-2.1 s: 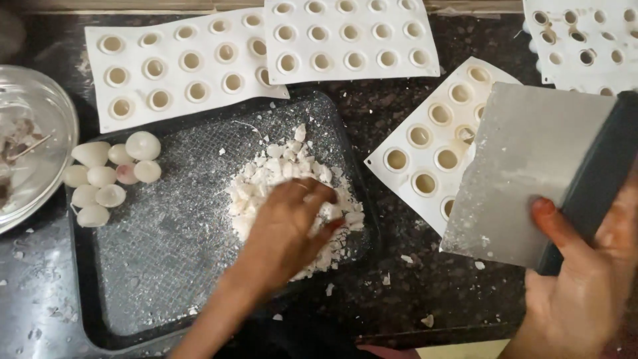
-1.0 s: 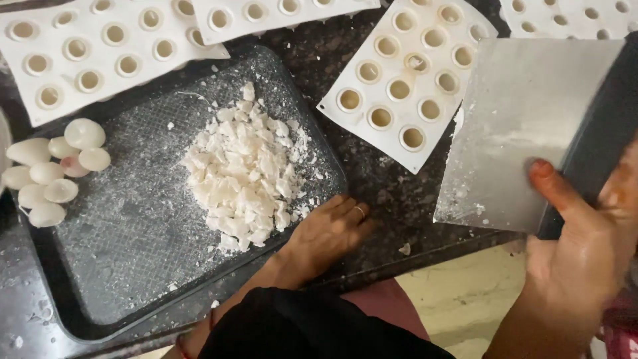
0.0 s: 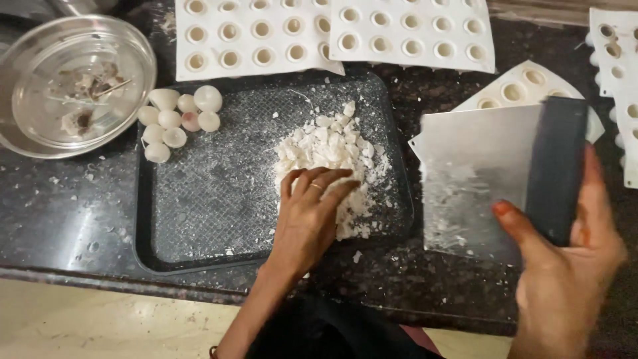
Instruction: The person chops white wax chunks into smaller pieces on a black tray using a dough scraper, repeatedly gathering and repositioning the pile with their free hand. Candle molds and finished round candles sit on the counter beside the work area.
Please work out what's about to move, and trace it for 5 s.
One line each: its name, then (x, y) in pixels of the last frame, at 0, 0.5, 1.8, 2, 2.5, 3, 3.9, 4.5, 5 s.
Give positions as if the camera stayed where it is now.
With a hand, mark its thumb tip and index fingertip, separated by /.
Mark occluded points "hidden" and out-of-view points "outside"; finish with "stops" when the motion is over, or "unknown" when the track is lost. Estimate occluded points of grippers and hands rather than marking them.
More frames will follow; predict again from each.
steel dough scraper with black handle: (501, 179) (350, 144) (332, 133) (327, 133) (309, 143) (325, 132) (307, 181) (294, 162) (307, 132)
pile of white wax chunks: (324, 172) (319, 177) (319, 182) (317, 182) (313, 183) (316, 181) (304, 202) (307, 196) (309, 188)
left hand: (327, 200)/(351, 183) (329, 211)/(270, 170) (318, 214)/(258, 171) (316, 213)/(259, 171) (313, 213)/(259, 172) (313, 213)/(259, 173) (301, 237)/(271, 213) (309, 232)/(257, 185) (306, 230)/(252, 183)
right hand: (504, 205)/(595, 145) (363, 170)/(375, 114) (337, 165)/(341, 115) (349, 156)/(349, 102) (340, 157)/(332, 111) (342, 152)/(344, 90) (333, 196)/(331, 146) (324, 172)/(321, 120) (327, 153)/(319, 96)

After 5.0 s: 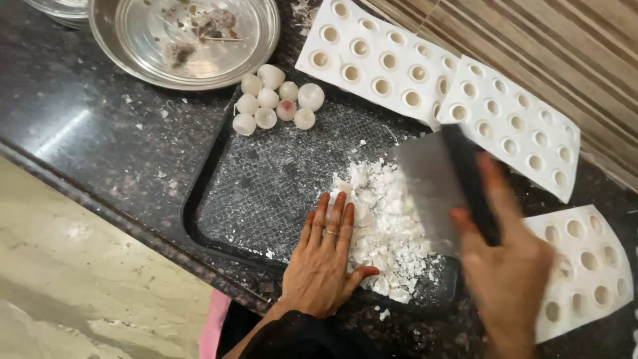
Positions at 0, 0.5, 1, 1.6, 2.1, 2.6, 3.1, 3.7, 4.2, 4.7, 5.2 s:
steel dough scraper with black handle: (444, 189) (421, 192) (460, 198) (452, 195) (485, 189) (438, 196) (508, 199) (507, 161) (464, 158) (463, 191) (444, 197)
pile of white wax chunks: (382, 227) (384, 231) (388, 227) (391, 223) (394, 224) (392, 224) (406, 231) (414, 236) (401, 234) (402, 235) (389, 235)
left hand: (382, 270)/(348, 204) (384, 272)/(352, 205) (384, 268)/(351, 203) (384, 268)/(354, 205) (384, 271)/(354, 207) (386, 269)/(357, 207) (384, 182)/(357, 135) (430, 172)/(424, 146) (407, 164)/(401, 150) (388, 189)/(381, 163) (382, 199)/(375, 162)
right hand: (453, 216)/(478, 167) (448, 213)/(476, 171) (462, 220)/(496, 169) (466, 216)/(499, 172) (480, 219)/(521, 169) (451, 223)/(473, 179) (504, 226)/(553, 186) (509, 210)/(524, 167) (484, 201)/(482, 174) (468, 223)/(509, 171) (450, 227)/(482, 180)

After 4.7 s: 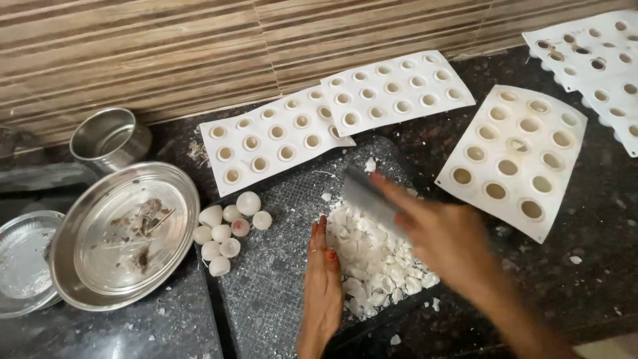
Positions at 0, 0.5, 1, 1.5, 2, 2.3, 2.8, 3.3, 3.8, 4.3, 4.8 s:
steel dough scraper with black handle: (377, 202) (367, 219) (401, 201) (411, 227) (412, 224) (420, 231) (395, 236) (428, 177) (392, 213) (396, 223) (427, 175)
round white candle: (262, 220) (262, 220) (262, 220) (262, 220) (262, 220) (262, 220) (262, 220) (262, 220) (308, 229) (225, 301) (225, 301)
left hand: (328, 246)/(318, 219) (336, 250)/(315, 221) (336, 248)/(311, 219) (318, 270)/(284, 268) (323, 279)/(288, 272) (322, 282)/(290, 258) (279, 226)/(271, 204) (306, 224)/(313, 197) (272, 270)/(254, 233) (313, 249)/(283, 229) (263, 247)/(254, 227)
right hand: (401, 219)/(390, 169) (391, 234)/(377, 191) (413, 227)/(400, 182) (431, 236)/(422, 186) (437, 229)/(421, 181) (441, 230)/(434, 179) (422, 241)/(408, 198) (438, 211)/(438, 150) (413, 214)/(406, 169) (421, 223)/(415, 176) (437, 204)/(438, 154)

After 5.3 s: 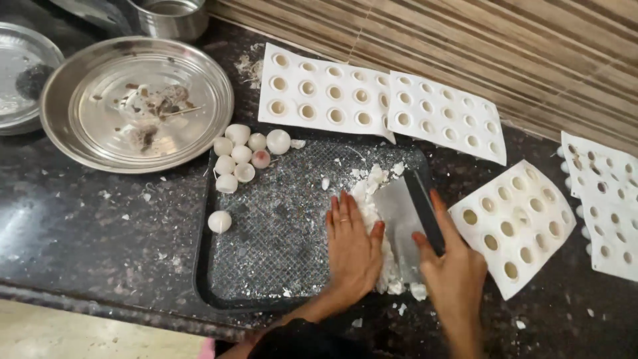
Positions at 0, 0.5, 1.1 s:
steel dough scraper with black handle: (407, 221) (425, 207) (437, 211)
pile of white wax chunks: (382, 229) (384, 238) (405, 236)
left hand: (378, 217)/(345, 186) (359, 213)/(345, 187) (343, 168)/(336, 147)
right hand: (432, 233)/(461, 189) (436, 227)/(465, 184) (455, 223)/(474, 180)

